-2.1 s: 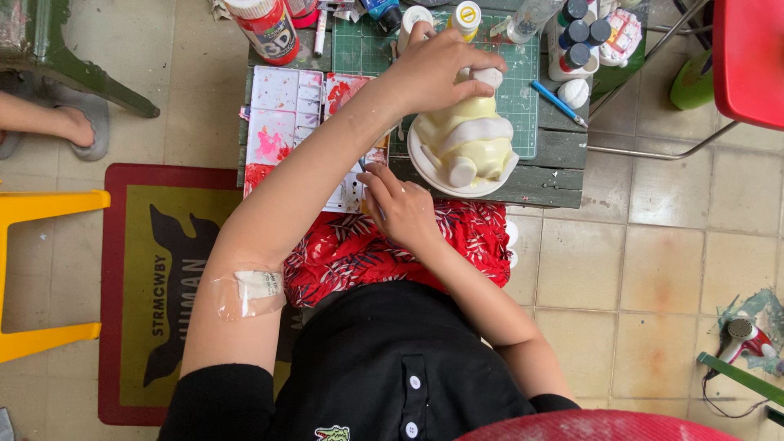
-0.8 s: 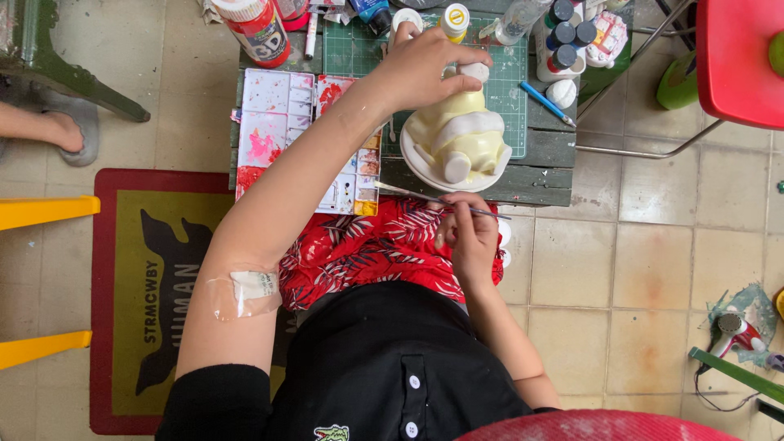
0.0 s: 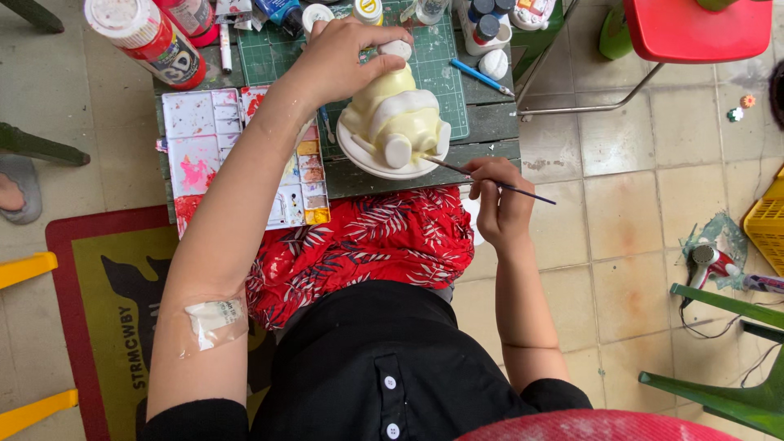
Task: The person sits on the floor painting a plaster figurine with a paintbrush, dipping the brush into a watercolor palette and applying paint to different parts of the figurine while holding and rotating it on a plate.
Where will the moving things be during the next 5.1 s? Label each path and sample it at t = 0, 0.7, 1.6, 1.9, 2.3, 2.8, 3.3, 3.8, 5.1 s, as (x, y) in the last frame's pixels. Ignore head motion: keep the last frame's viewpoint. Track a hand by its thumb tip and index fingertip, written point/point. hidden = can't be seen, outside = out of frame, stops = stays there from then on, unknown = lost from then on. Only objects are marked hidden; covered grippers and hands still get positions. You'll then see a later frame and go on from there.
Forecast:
thin dark-handled paintbrush: (488, 179) (494, 173) (509, 171) (476, 165) (477, 160) (499, 155) (506, 139) (497, 114) (493, 142)
left hand: (398, 67)/(408, 43) (394, 62)/(403, 39) (394, 65)/(403, 42) (392, 56)/(400, 33) stops
right hand: (488, 175)/(479, 173) (491, 165)/(481, 161) (504, 163)/(494, 160) (477, 163)/(468, 159) (478, 155)/(468, 152) (496, 149)/(483, 146) (503, 132)/(489, 133) (512, 106)/(495, 111) (490, 137)/(483, 139)

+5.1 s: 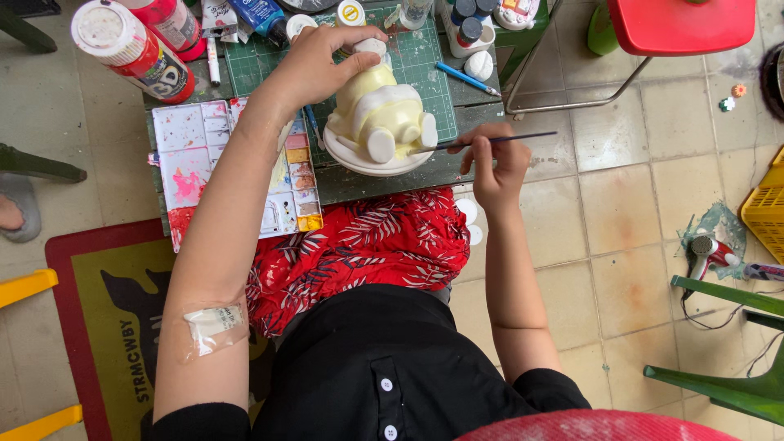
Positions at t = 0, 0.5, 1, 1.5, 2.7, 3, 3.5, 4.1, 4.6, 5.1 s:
pale yellow plaster figurine with round white base: (379, 109) (379, 109) (379, 108) (380, 107) (380, 111) (381, 120) (382, 137) (379, 145) stops
thin dark-handled paintbrush: (483, 142) (467, 162) (478, 171) (487, 170) (491, 159) (477, 168) (471, 190) (450, 210) (450, 227) (449, 215)
left hand: (375, 62)/(382, 37) (376, 63)/(383, 38) (376, 61)/(381, 37) (375, 62)/(381, 38) (377, 66)/(384, 41) (383, 78)/(390, 53) (388, 107)/(395, 75) (384, 126)/(394, 92) stops
right hand: (479, 138)/(473, 139) (462, 152)/(460, 154) (468, 158)/(464, 159) (481, 160)/(475, 158) (490, 152)/(479, 148) (481, 161)/(473, 159) (469, 181)/(467, 183) (445, 198)/(447, 202) (442, 212)/(442, 213) (439, 202)/(441, 205)

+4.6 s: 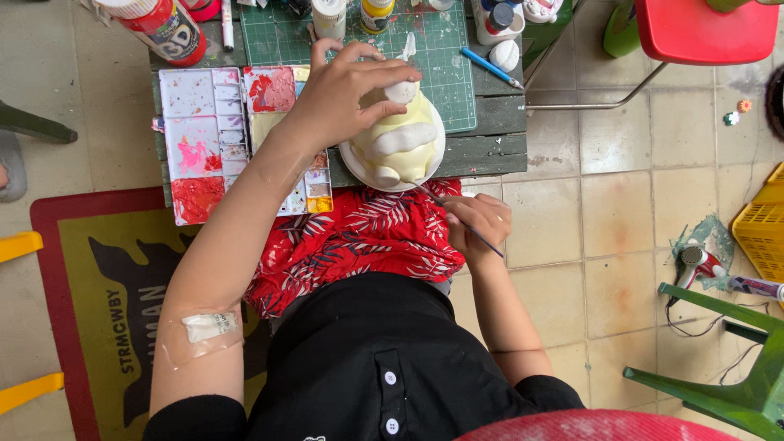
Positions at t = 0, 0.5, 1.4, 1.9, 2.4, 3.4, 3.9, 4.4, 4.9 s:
thin dark-handled paintbrush: (459, 220) (459, 208) (498, 204) (500, 199) (488, 189) (359, 192) (365, 192) (366, 189) (499, 174)
left hand: (403, 115)/(416, 78) (405, 114)/(417, 78) (407, 115)/(419, 78) (407, 115)/(418, 76) (288, 137)/(273, 100) (199, 192)/(185, 180) (203, 190)/(200, 184) (198, 195)/(190, 185) (190, 182)/(187, 176)
right hand: (452, 205)/(453, 206) (450, 194)/(452, 197) (492, 192)/(484, 192) (514, 200)/(500, 192) (508, 185)/(495, 185) (359, 192)/(356, 188) (367, 193)/(364, 189) (359, 187)/(358, 180) (506, 175)/(499, 164)

